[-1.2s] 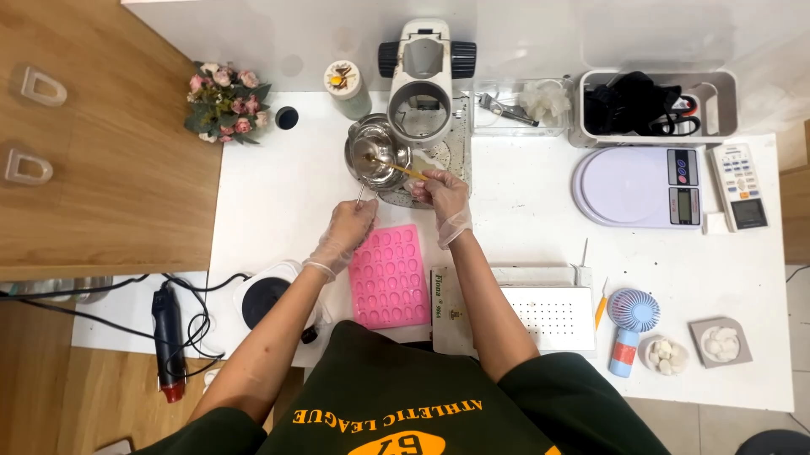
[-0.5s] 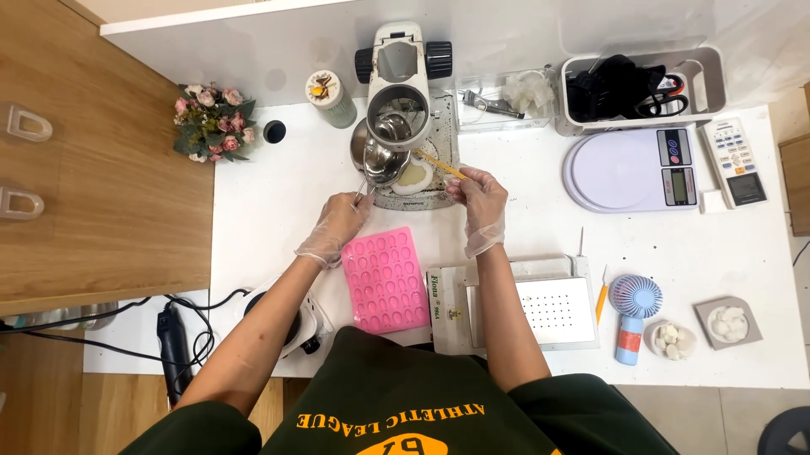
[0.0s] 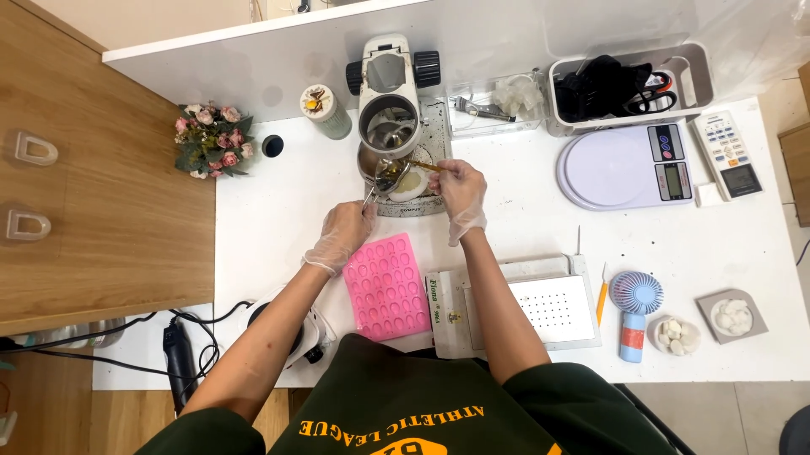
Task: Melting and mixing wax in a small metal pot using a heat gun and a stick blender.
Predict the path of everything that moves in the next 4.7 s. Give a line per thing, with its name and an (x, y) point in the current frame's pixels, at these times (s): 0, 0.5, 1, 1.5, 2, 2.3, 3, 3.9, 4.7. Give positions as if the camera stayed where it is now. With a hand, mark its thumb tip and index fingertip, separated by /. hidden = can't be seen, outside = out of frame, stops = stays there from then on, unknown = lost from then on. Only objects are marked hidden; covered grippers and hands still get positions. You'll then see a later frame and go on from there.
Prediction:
right hand: (445, 170)/(438, 163) (447, 172)/(439, 167) (448, 165)/(440, 161) (458, 159)/(451, 161) (461, 161)/(455, 163) (453, 162)/(445, 161) (461, 157)/(453, 156) (462, 151)/(453, 155) (456, 149)/(452, 153)

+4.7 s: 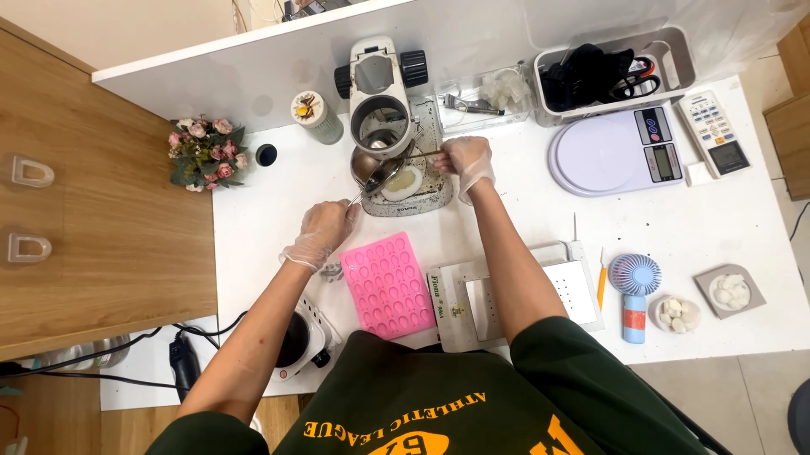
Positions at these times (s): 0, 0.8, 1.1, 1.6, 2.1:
small steel melting pot: (377, 159) (353, 164) (357, 160) (330, 169) (251, 248)
long gold spoon: (416, 155) (425, 170) (417, 172) (434, 178) (367, 206)
left hand: (357, 208)/(347, 215) (342, 211)/(338, 227) (349, 206)/(346, 225) (333, 214)/(331, 233) (269, 301)/(271, 332)
right hand: (445, 144)/(441, 148) (454, 155)/(449, 159) (447, 159)/(441, 163) (471, 168)/(463, 172) (422, 201)/(411, 197)

